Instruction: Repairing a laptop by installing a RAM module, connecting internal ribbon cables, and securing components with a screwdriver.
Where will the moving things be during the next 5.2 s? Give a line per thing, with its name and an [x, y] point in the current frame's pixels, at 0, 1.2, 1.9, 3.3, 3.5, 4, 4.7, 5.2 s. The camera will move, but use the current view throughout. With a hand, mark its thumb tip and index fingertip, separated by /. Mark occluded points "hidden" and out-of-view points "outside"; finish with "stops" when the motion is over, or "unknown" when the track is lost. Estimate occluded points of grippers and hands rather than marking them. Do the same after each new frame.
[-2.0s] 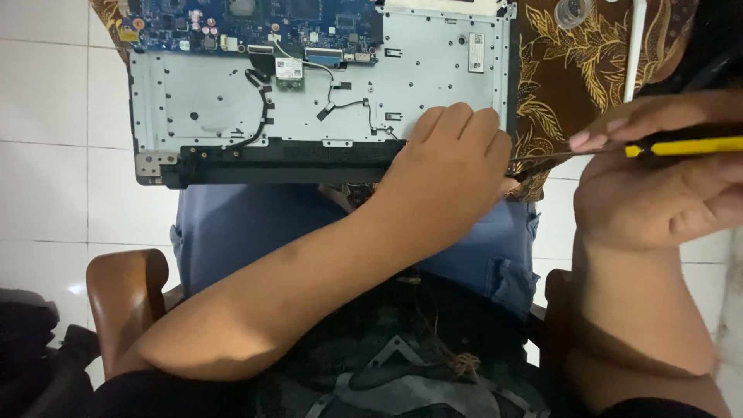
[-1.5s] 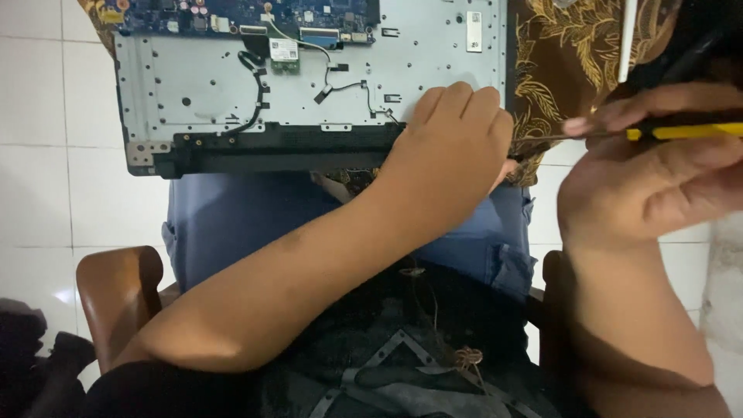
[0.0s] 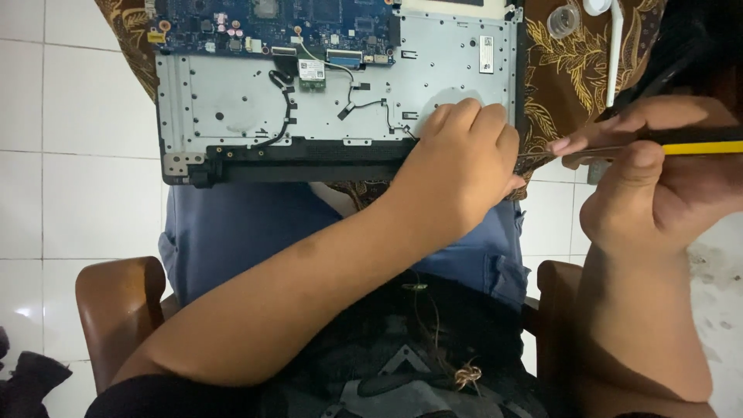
yellow and black screwdriver: [662, 150] [647, 162] [672, 140] [712, 80] [714, 36] [699, 38] [681, 43] outside
left hand: [523, 181]/[498, 149] [522, 178]/[494, 152] [518, 187]/[495, 154] [521, 185]/[506, 144] [517, 181]/[514, 141] [517, 180]/[512, 144] [515, 179]/[511, 142] [520, 179]/[518, 143]
right hand: [637, 138]/[626, 129] [632, 163]/[574, 154] [628, 129]/[694, 139] [660, 71]/outside [656, 33]/outside [649, 33]/outside [637, 26]/outside outside

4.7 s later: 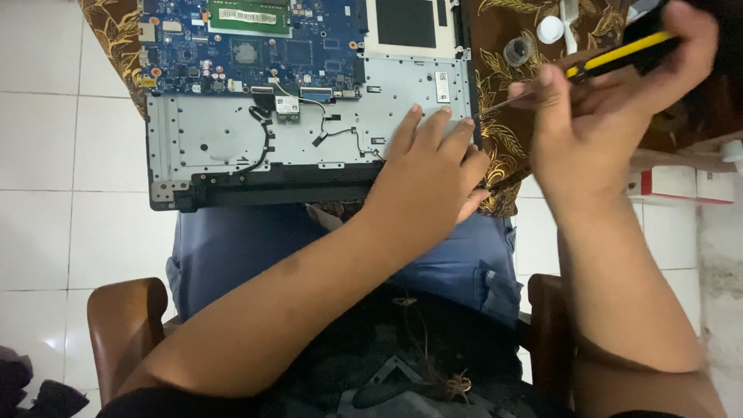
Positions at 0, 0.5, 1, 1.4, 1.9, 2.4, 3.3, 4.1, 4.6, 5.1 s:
yellow and black screwdriver: [586, 67] [587, 4] outside [579, 2] [588, 76] [515, 83] [515, 95] stops
left hand: [482, 195]/[475, 160] [486, 194]/[479, 161] [485, 193]/[475, 162] [483, 192]/[474, 163] [488, 194]/[483, 162] [472, 240]/[482, 152] [81, 153]/[129, 114] [84, 153]/[134, 115] [85, 149]/[137, 116] [86, 154]/[127, 114]
right hand: [556, 55]/[650, 20] [568, 0]/outside outside outside [608, 90]/[649, 92] [508, 116]/[510, 102] [526, 24]/outside outside outside outside

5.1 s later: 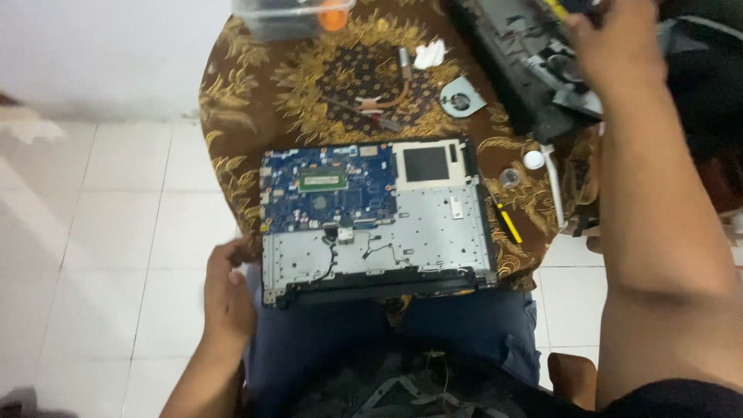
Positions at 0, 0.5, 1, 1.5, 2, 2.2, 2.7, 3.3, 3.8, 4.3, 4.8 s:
black speaker module with cable: hidden [429, 259] [436, 289] [457, 307] [432, 305] [421, 304] [401, 305] [380, 309] [361, 274] [387, 296] [410, 337]
small blue rubber grommet: hidden hidden [492, 275] hidden hidden hidden hidden hidden [443, 215] stops
small blue rubber grommet: hidden hidden hidden hidden hidden [369, 315] [353, 306] [339, 285] [328, 268] [381, 270] hidden
left hand: [231, 275]/[245, 239] [412, 337]/[392, 263] [401, 316]/[406, 270] [415, 346]/[403, 312] [402, 330]/[393, 303] [387, 324]/[384, 294] [382, 319]/[317, 232] [406, 325]/[407, 310] [389, 297]/[380, 303] [394, 325]/[414, 273] [396, 365]/[424, 327]
right hand: [573, 18]/[594, 4] [413, 287]/[413, 265] [495, 277]/[507, 247] [522, 293]/[527, 276] [477, 294]/[487, 279] [464, 297]/[473, 288] [458, 320]/[460, 305] [432, 321]/[434, 311] [454, 224]/[441, 206] [479, 201]/[471, 193] [435, 324]/[439, 318]

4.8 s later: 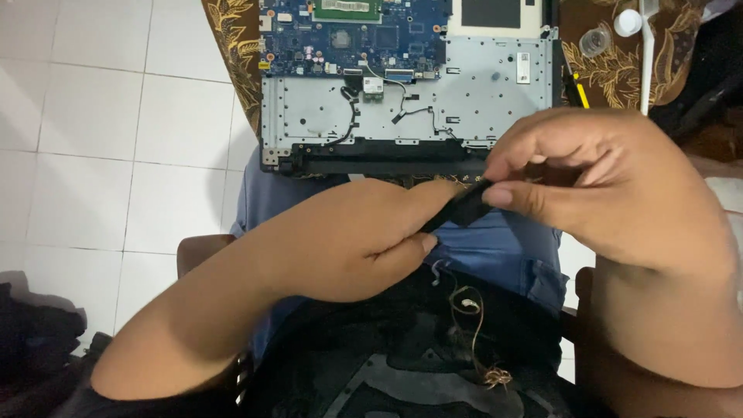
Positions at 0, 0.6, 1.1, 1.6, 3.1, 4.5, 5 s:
black speaker module with cable: [450, 211] [440, 247] [436, 184] [436, 174] [412, 161] [414, 182] [412, 188]
white toothbrush: [648, 56] [648, 56] [648, 56] [648, 56] hidden [555, 202] [540, 192]
left hand: [434, 238]/[468, 203] [401, 268]/[378, 273] [414, 207]/[433, 213] [414, 194]/[414, 205] [413, 163]/[442, 151] [410, 187]/[437, 174] [410, 202]/[424, 172]
right hand: [487, 198]/[493, 190] [467, 237]/[472, 245] [514, 82]/[516, 74] [598, 33]/[573, 22] unknown

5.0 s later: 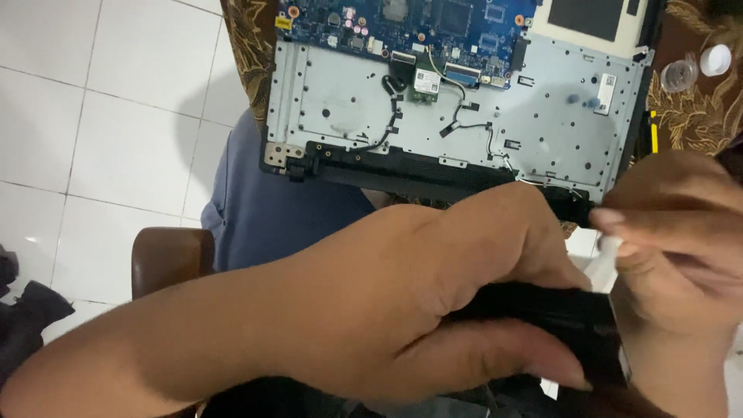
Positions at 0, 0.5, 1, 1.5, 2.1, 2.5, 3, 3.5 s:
black speaker module with cable: [540, 316] [527, 294] [528, 336] [481, 179] [533, 280] [485, 321] [534, 253] [527, 279]
white toothbrush: [606, 258] [622, 261] [625, 300] [643, 270] [665, 303] [587, 347] [622, 214] [582, 228]
left hand: [550, 358]/[551, 283] [542, 335]/[532, 268] [546, 377]/[559, 317] [463, 125]/[448, 115] [548, 326]/[559, 231] [553, 291]/[544, 324] [535, 267]/[537, 230] [544, 301]/[546, 257]
right hand: [630, 240]/[607, 220] [605, 239]/[607, 218] [605, 259]/[598, 234] [506, 280]/[565, 218] [567, 285]/[570, 289] [548, 312]/[552, 282] [615, 206]/[639, 159] [588, 226]/[585, 187]

